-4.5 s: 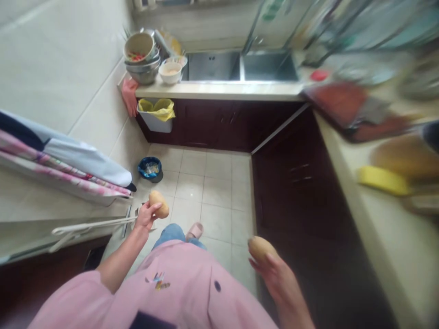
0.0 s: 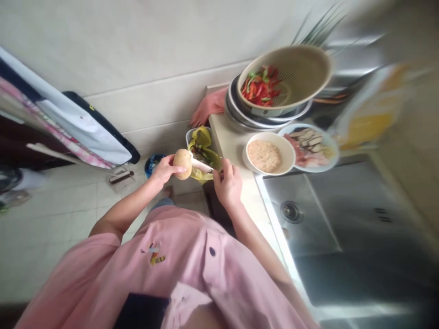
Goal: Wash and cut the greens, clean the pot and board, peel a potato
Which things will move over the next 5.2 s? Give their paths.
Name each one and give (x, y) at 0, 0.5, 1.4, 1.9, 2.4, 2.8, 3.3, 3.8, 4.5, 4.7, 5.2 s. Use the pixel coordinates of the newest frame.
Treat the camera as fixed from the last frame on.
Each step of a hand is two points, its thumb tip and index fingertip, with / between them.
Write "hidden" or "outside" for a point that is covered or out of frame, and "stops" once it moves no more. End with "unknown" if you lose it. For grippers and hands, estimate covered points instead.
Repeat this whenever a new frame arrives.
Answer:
oval yellow-brown potato: (182, 164) (185, 147) (151, 166) (148, 169) (149, 179) (150, 179) (151, 181) (149, 181) (152, 182) stops
cream-handled vegetable peeler: (202, 166) (199, 154) (158, 146) (152, 154) (154, 163) (164, 161) (150, 169) (159, 163) (151, 171) (151, 170) (163, 164)
left hand: (185, 169)/(185, 158) (181, 157)/(189, 143) (146, 154)/(151, 156) (148, 158)/(149, 162) (147, 168)/(153, 175) (146, 170)/(155, 173) (150, 171)/(153, 174) (147, 174)/(155, 176) (150, 172)/(154, 174) stops
right hand: (210, 170)/(218, 160) (195, 143)/(200, 147) (150, 150)/(153, 153) (142, 159)/(145, 161) (144, 171)/(148, 170) (158, 168)/(160, 165) (144, 178)/(146, 174) (152, 170)/(155, 166) (145, 181)/(146, 177) (145, 180)/(147, 175) (160, 172)/(161, 169)

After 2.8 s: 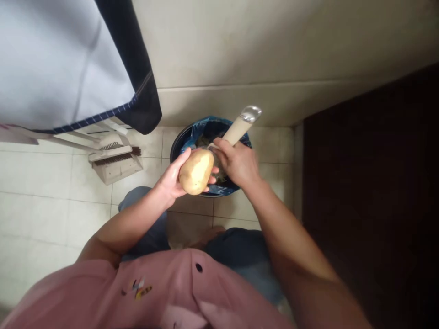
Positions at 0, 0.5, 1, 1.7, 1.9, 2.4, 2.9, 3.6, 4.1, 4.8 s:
oval yellow-brown potato: (196, 172) (193, 176) (191, 177) (194, 179) (195, 179) (198, 177) (194, 176) (197, 170) (193, 181) (195, 174)
cream-handled vegetable peeler: (235, 133) (217, 146) (229, 135) (219, 152) (220, 150) (224, 142) (221, 150) (234, 137) (216, 149) (242, 135)
left hand: (193, 146)/(211, 159) (194, 151)/(202, 159) (189, 158)/(207, 166) (196, 155)/(206, 160) (196, 153)/(207, 160) (195, 151)/(209, 158) (194, 156)/(205, 162) (192, 152)/(203, 156) (198, 158)/(206, 167) (195, 154)/(207, 161)
right hand: (214, 148)/(214, 142) (192, 169)/(191, 158) (204, 151)/(206, 141) (193, 180)/(191, 167) (196, 175)/(195, 162) (212, 157)/(212, 152) (195, 177)/(195, 166) (213, 156)/(216, 150) (193, 179)/(190, 167) (213, 156)/(216, 148)

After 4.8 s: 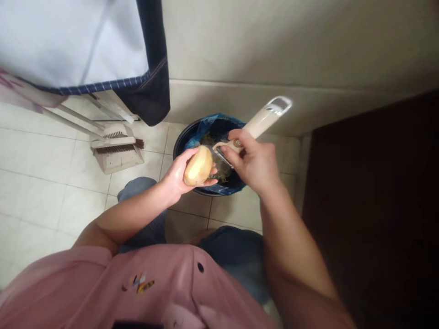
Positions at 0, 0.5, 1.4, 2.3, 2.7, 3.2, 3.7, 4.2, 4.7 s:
oval yellow-brown potato: (198, 166) (200, 175) (198, 176) (204, 174) (207, 174) (211, 174) (211, 171) (201, 163) (200, 164)
cream-handled vegetable peeler: (252, 129) (236, 133) (226, 137) (245, 127) (252, 127) (244, 132) (258, 125) (269, 128) (234, 139)
left hand: (200, 146)/(212, 154) (206, 153)/(215, 165) (203, 152)/(212, 164) (216, 180)/(220, 168) (220, 188)/(218, 166) (216, 192)/(216, 173) (218, 193)/(218, 167) (206, 142)/(216, 157) unknown
right hand: (220, 149)/(223, 142) (204, 158)/(203, 148) (196, 165)/(195, 154) (215, 147)/(218, 141) (220, 149)/(222, 142) (217, 154)/(220, 148) (225, 146)/(228, 141) (228, 146)/(230, 142) (204, 164)/(202, 153)

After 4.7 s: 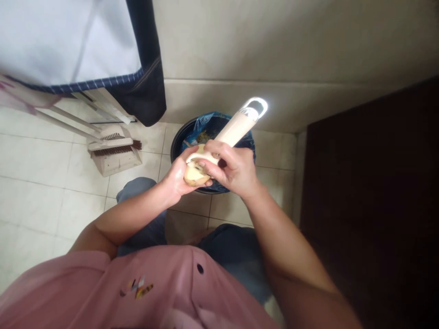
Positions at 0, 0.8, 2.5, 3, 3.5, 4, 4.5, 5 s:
oval yellow-brown potato: (197, 162) (196, 164) hidden (194, 170) (196, 170) (202, 174) (205, 172) (198, 170)
cream-handled vegetable peeler: (229, 135) (247, 126) (222, 138) (224, 143) (228, 133) (232, 135) (247, 126) (239, 133)
right hand: (200, 161)/(199, 151) (217, 143)/(219, 139) (194, 164)/(195, 153) (194, 168)/(196, 157) (200, 157)/(201, 149) (213, 148)/(215, 144) (221, 139)/(223, 135) (204, 159)/(207, 150)

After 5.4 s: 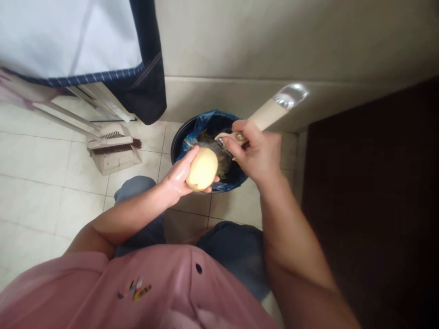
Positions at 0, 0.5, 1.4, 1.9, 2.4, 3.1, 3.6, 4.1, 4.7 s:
oval yellow-brown potato: (202, 169) (196, 167) (196, 162) (193, 159) (197, 162) (203, 167) (203, 169) (194, 167) (201, 171)
cream-handled vegetable peeler: (261, 120) (228, 134) (245, 127) (258, 124) (222, 135) (254, 122) (248, 126) (242, 129) (232, 134)
left hand: (200, 142)/(215, 156) (196, 145)/(209, 152) (193, 143)/(207, 149) (188, 139)/(203, 144) unknown
right hand: (222, 138)/(226, 132) (198, 161)/(201, 153) (214, 144)/(218, 139) (222, 139)/(225, 134) (194, 161)/(196, 152) (223, 139)/(227, 134) (220, 142)/(225, 137) (205, 154)/(207, 146) (216, 147)/(218, 143)

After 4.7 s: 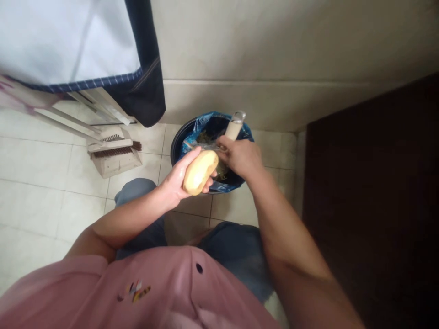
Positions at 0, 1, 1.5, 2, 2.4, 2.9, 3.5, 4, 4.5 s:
oval yellow-brown potato: (200, 172) (194, 163) (200, 174) (198, 166) (201, 174) (203, 170) (205, 172) (195, 156) (212, 150)
cream-handled vegetable peeler: (231, 134) (255, 124) (238, 126) (258, 124) (241, 126) (266, 118) (253, 117) (251, 128) (245, 129)
left hand: (202, 143)/(215, 159) (190, 140)/(200, 144) (201, 150)/(213, 161) (195, 143)/(210, 156) (201, 148)/(217, 162) (221, 175)/(215, 154) (220, 178)/(215, 154) (198, 142)/(201, 138) (219, 168)/(194, 143)
right hand: (215, 148)/(217, 144) (219, 141)/(222, 136) (206, 145)/(209, 138) (217, 144)/(220, 139) (209, 147)/(211, 140) (219, 138)/(222, 133) (216, 139)/(220, 135) (235, 123)/(228, 124) (252, 113)/(233, 121)

